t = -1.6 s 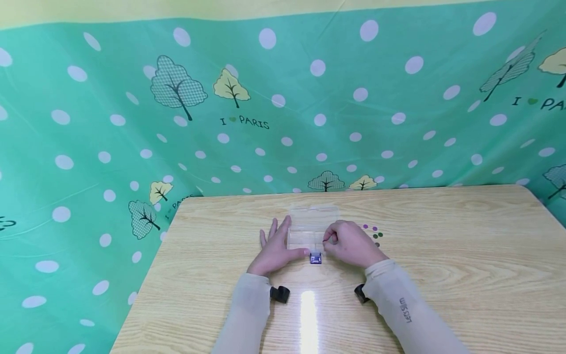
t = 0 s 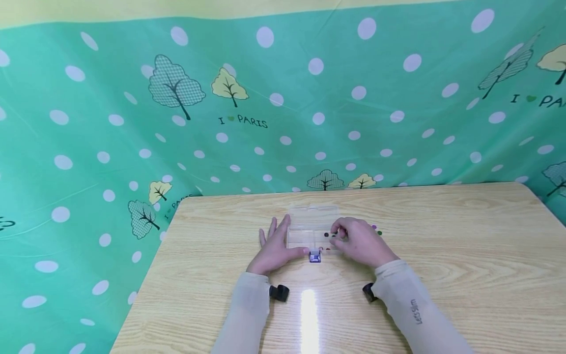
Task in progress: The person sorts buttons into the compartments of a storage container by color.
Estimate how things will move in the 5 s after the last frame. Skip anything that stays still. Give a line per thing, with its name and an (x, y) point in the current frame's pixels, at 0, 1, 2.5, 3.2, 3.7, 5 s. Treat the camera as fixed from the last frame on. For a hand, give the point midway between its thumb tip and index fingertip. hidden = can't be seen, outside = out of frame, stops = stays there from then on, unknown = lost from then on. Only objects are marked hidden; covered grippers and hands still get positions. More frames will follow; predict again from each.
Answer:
right hand: (329, 240) (349, 238) (372, 243) (373, 245) stops

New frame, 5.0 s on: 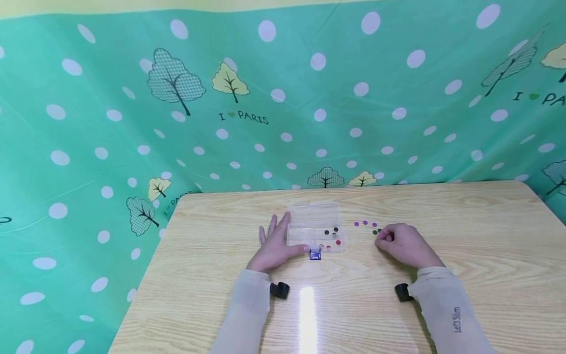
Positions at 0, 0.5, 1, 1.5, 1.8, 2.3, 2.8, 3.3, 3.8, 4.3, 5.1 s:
green button: (377, 242) (375, 242) (373, 240) (367, 238) (363, 237) (357, 234) (349, 232) (341, 229) (334, 229) (326, 230) (316, 230)
right hand: (377, 245) (375, 243) (373, 240) (368, 239) (365, 239) (356, 234) (349, 233) (341, 231) (333, 231) (325, 232) (315, 233)

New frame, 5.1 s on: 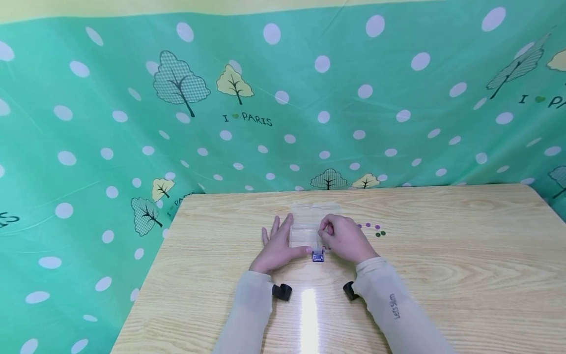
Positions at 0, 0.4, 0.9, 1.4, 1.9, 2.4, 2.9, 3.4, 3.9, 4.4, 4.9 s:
right hand: (317, 234) (314, 234) (310, 234) (310, 234) (313, 233) (322, 232) (339, 230) (357, 226) (366, 227) (377, 225) (382, 227)

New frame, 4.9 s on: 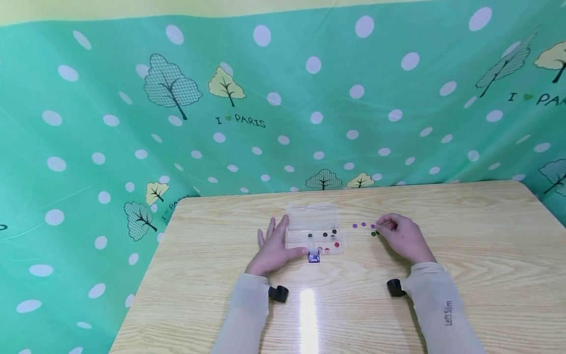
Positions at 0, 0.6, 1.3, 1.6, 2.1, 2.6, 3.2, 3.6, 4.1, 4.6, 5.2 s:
green button: (378, 232) (378, 231) (378, 231) (378, 231) (378, 232) (379, 232) (379, 231) (376, 229) (372, 228) (364, 228) (354, 227)
right hand: (377, 226) (378, 232) (378, 232) (379, 233) (379, 233) (380, 232) (380, 232) (378, 230) (373, 227) (364, 226) (354, 226)

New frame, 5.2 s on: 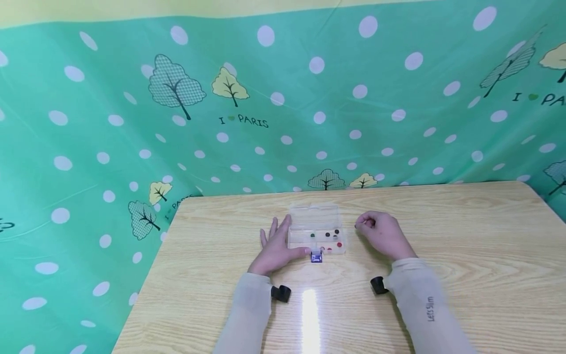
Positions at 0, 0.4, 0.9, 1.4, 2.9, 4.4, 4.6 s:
green button: (356, 227) (349, 227) (340, 227) (329, 229) (307, 231) stops
right hand: (356, 226) (349, 226) (340, 226) (327, 228) (305, 231) stops

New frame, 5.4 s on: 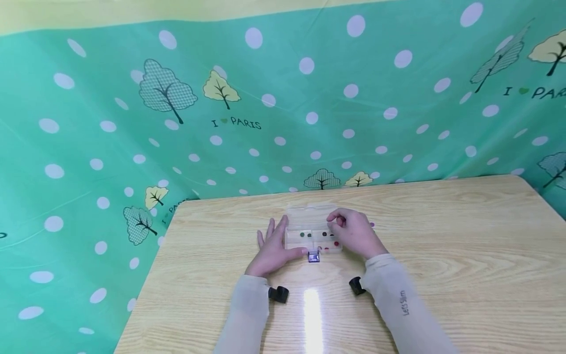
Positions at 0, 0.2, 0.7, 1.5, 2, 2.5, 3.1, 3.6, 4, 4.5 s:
right hand: (327, 224) (332, 224) (346, 222) (367, 221) (372, 225) (372, 228) (370, 231) stops

